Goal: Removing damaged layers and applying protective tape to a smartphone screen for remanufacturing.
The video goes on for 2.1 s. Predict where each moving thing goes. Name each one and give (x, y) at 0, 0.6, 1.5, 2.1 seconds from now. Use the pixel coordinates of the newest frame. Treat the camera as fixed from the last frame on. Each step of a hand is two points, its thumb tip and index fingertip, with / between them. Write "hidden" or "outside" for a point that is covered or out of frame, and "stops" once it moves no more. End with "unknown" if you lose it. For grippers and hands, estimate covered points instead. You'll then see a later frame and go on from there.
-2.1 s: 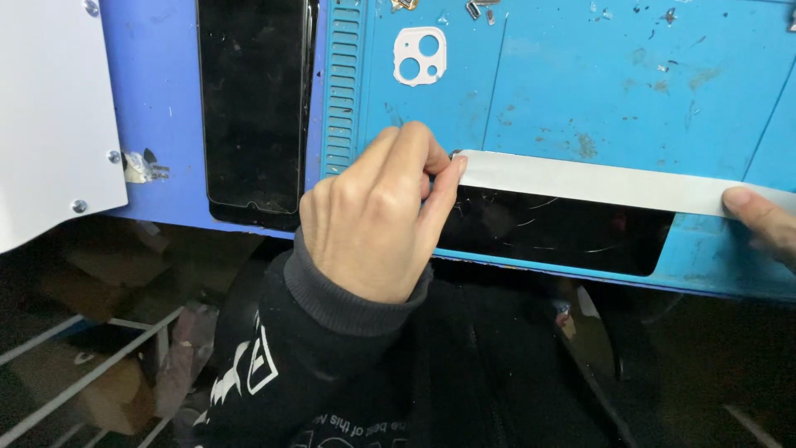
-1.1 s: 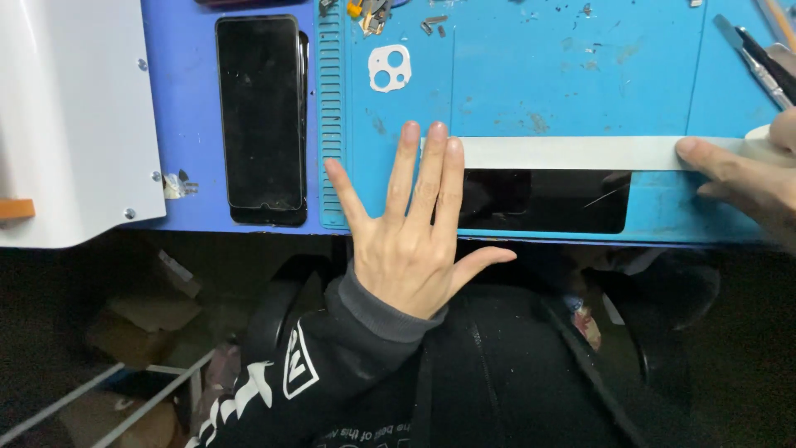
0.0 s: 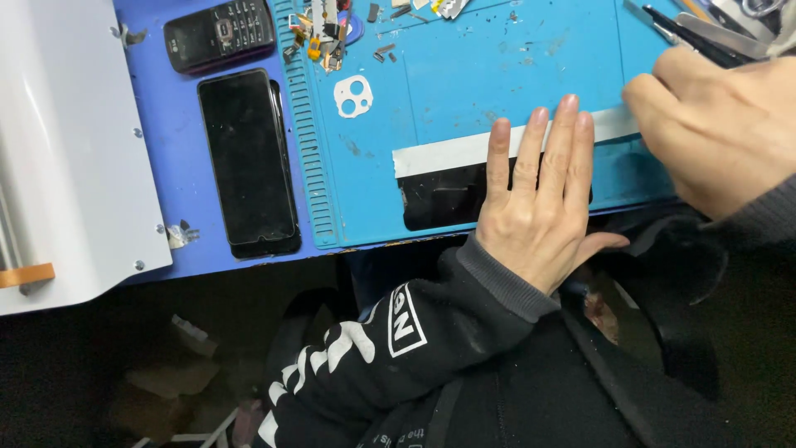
roll of white masking tape: hidden hidden (769, 55) (782, 101)
left hand: (619, 241)/(583, 114) (570, 98)/(588, 85) (578, 96)/(589, 80) (575, 66)/outside
right hand: (670, 128)/(660, 97) (651, 91)/(651, 84) (643, 120)/(628, 80) (674, 156)/(646, 102)

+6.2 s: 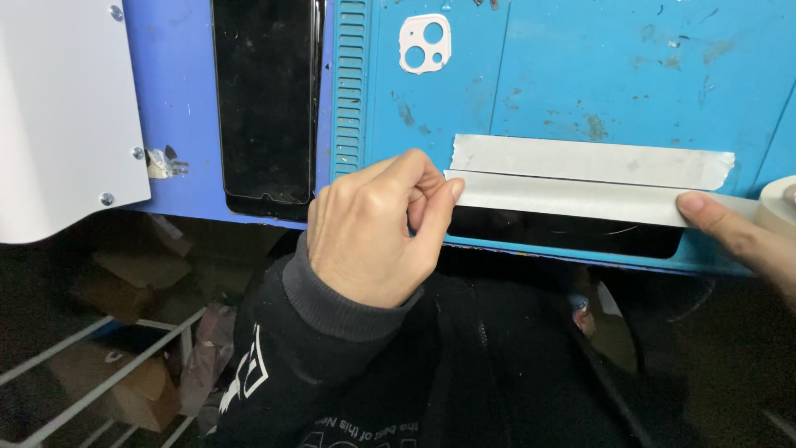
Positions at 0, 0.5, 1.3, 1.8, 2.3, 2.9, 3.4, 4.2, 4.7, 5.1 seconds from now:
roll of white masking tape: hidden hidden (773, 208) (771, 200) outside outside outside outside outside outside
left hand: (455, 183)/(425, 205) (454, 186)/(424, 208) (449, 185)/(417, 209) (459, 186)/(427, 190) (407, 183)/(385, 186) (555, 311)/(528, 180) (648, 324)/(709, 194) (678, 237)/(738, 170) (681, 190)/(721, 174) (732, 177)/(744, 176)

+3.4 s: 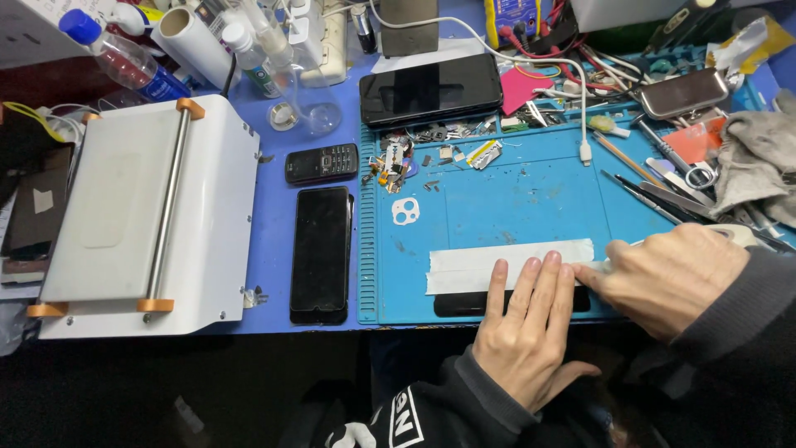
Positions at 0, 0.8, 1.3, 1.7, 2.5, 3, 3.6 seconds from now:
roll of white masking tape: (706, 246) (712, 250) (708, 248) (702, 254) (717, 314) (753, 307) (751, 299)
left hand: (592, 380)/(564, 270) (568, 302)/(570, 254) (556, 273)/(569, 259) (582, 261)/(587, 259) (586, 264)/(589, 263) (584, 322)/(561, 258) (613, 372)/(582, 264)
right hand: (611, 291)/(579, 257) (620, 275)/(638, 274) (621, 281)/(644, 279) (626, 282)/(629, 268) (680, 361)/(643, 329) (697, 325)/(694, 293) (692, 309)/(686, 288)

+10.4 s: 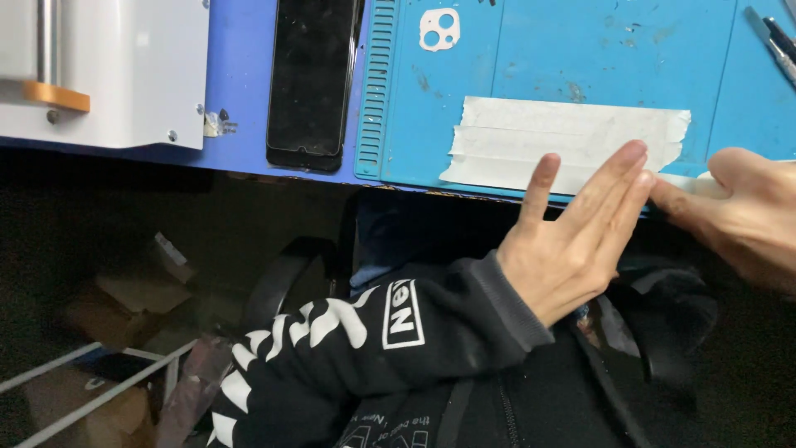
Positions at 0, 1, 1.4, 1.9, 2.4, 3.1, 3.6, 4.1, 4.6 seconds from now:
roll of white masking tape: (740, 184) (761, 176) (786, 166) outside outside outside outside hidden hidden
left hand: (618, 268)/(641, 176) (530, 244)/(526, 139) (612, 242)/(643, 151) (514, 228)/(508, 139) (627, 252)/(664, 145) (635, 253)/(682, 149) (646, 194)/(693, 142) (645, 172)/(670, 85) (685, 162)/(701, 143)
right hand: (698, 214)/(649, 174) (689, 211)/(638, 171) (697, 208)/(645, 162) (701, 194)/(653, 155) (690, 198)/(652, 150) (697, 195)/(678, 149) (722, 167)/(756, 172) (716, 181)/(751, 167) (702, 189)/(745, 175)

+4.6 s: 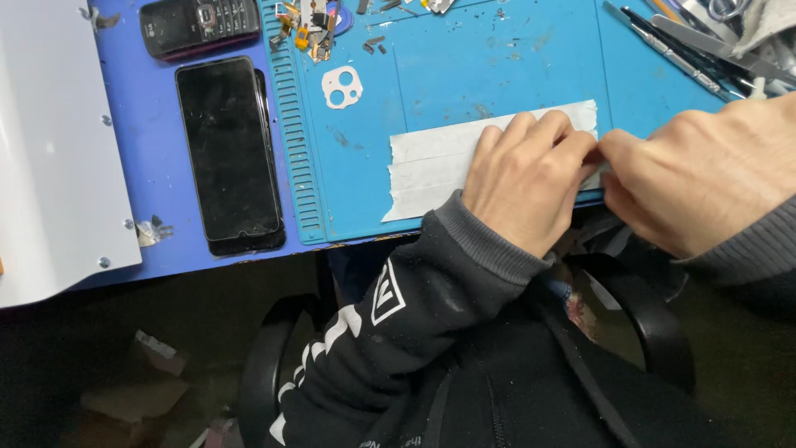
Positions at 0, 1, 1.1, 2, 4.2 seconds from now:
cracked black smartphone screen: (490, 163) (490, 163) (490, 163) (490, 163) (458, 147)
roll of white masking tape: hidden (700, 262) (709, 284) hidden hidden
left hand: (583, 170)/(589, 150) (591, 169)/(592, 152) (591, 168)/(617, 102) (573, 256)/(603, 167) (464, 122)/(441, 67)
right hand: (616, 181)/(648, 157) (616, 304)/(609, 265) (632, 316)/(593, 240) (656, 284)/(633, 158) outside

